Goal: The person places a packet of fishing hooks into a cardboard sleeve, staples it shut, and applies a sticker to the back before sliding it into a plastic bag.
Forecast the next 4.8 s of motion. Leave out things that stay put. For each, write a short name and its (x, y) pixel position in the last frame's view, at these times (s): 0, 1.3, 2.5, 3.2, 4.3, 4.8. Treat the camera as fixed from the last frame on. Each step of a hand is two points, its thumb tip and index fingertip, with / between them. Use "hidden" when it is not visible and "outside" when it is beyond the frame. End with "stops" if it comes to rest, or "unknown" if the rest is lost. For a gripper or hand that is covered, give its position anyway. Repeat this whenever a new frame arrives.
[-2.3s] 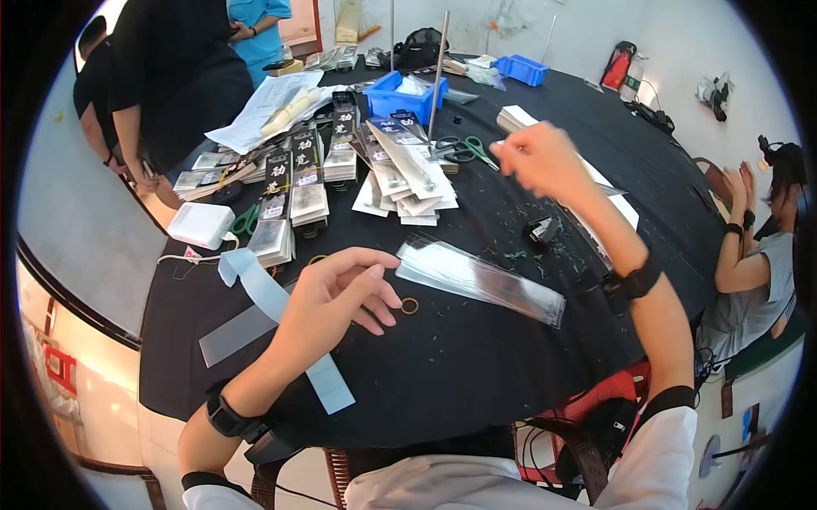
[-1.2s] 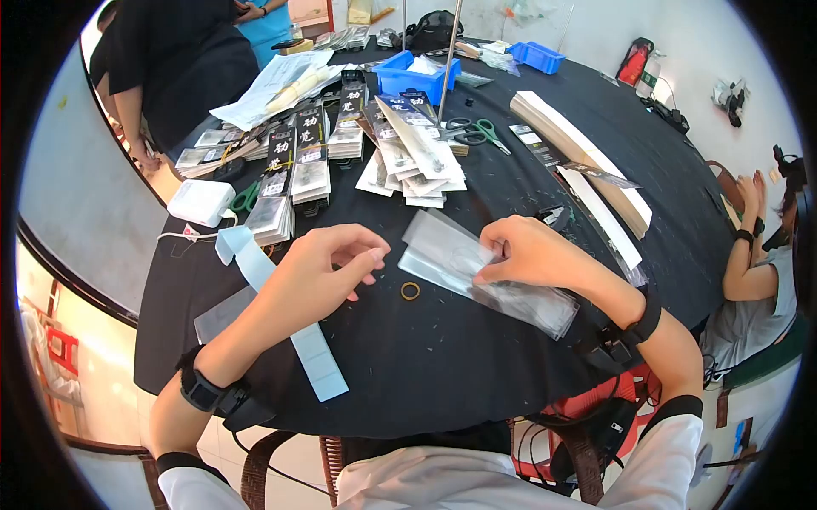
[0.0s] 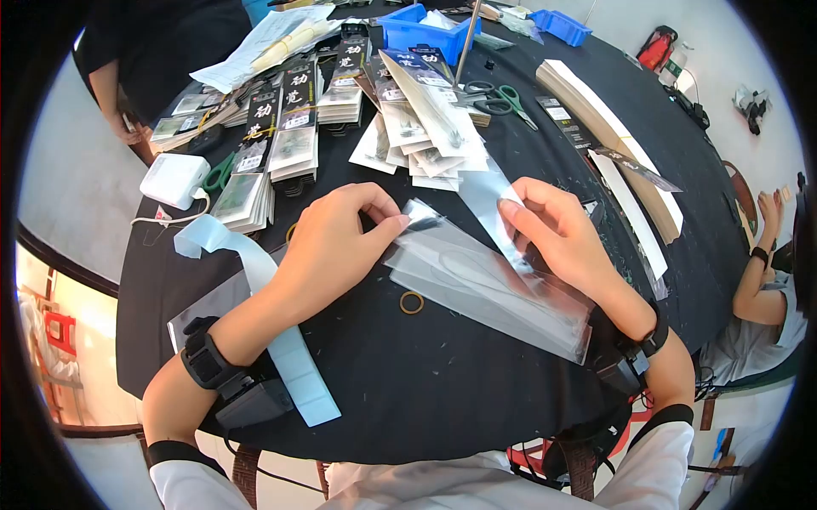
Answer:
bunch of clear plastic bags: (507, 255) (524, 254) (526, 250) (525, 250) (537, 236) (520, 268)
left hand: (398, 223)/(390, 222) (402, 220)/(392, 217) (412, 217)/(399, 213) (408, 241)/(395, 221) (420, 251)/(410, 239) (424, 227)/(423, 197)
right hand: (505, 210)/(505, 223) (526, 207)/(524, 194) (517, 211)/(505, 199) (518, 220)/(507, 202) (528, 212)/(519, 189) (521, 244)/(517, 232)

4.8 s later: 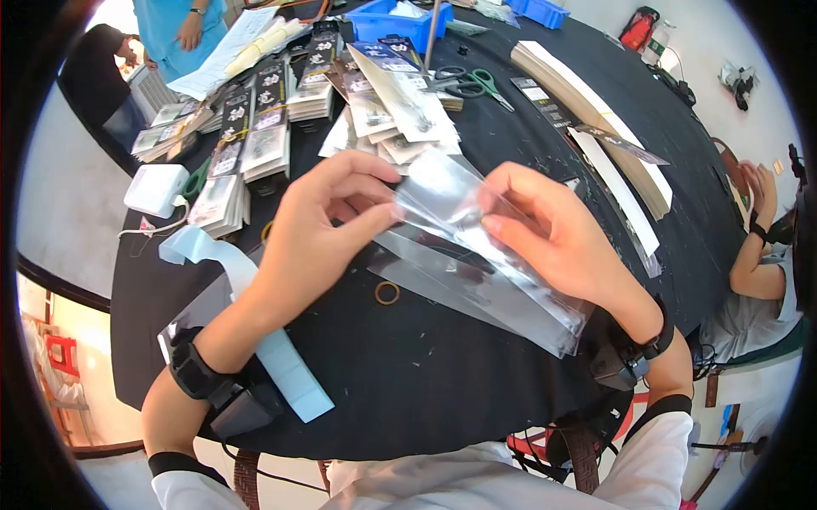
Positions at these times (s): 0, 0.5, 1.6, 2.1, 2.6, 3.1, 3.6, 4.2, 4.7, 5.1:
bunch of clear plastic bags: (493, 249) (466, 254) (333, 146) (317, 151) (314, 156) (296, 152) (267, 159) (280, 151) (265, 148) (282, 136)
left hand: (391, 214)/(389, 184) (399, 211)/(397, 178) (390, 136)/(387, 110) (343, 112)/(372, 69) (358, 125)/(382, 111) (339, 105)/(379, 153) (276, 72)/(331, 108) (311, 103)/(339, 128) (314, 87)/(343, 139) (316, 86)/(339, 134)
right hand: (493, 224)/(488, 212) (476, 242)/(473, 227) (315, 219)/(313, 143) (305, 231)/(287, 196) (299, 231)/(296, 182) (302, 240)/(284, 225) (325, 249)/(325, 240) (334, 250)/(339, 244) (274, 264)/(297, 181) (281, 247)/(307, 188)

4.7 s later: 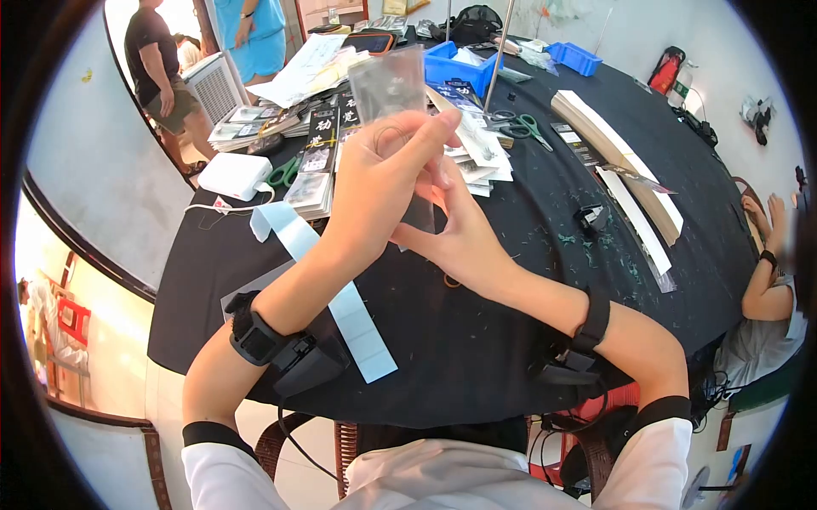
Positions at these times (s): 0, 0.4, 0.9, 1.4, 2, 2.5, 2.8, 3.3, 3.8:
bunch of clear plastic bags: (400, 145) (409, 141) (404, 138) (401, 141) (382, 203) (482, 293) (560, 294) (607, 291) (654, 280)
left hand: (454, 114)/(456, 149) (453, 114)/(455, 146) (453, 103)/(462, 113) (444, 90)/(459, 115) (380, 69)/(421, 114) (492, 185)/(530, 228) (585, 237)/(572, 216) (582, 230)/(573, 247) (636, 223)/(628, 235)
right hand: (382, 232)/(408, 176) (385, 224)/(410, 185) (387, 222)/(412, 200) (381, 229)/(413, 202) (399, 184)/(386, 197) (477, 277)/(465, 324) (588, 301)/(557, 334) (619, 303)/(593, 324) (650, 254)/(620, 270)

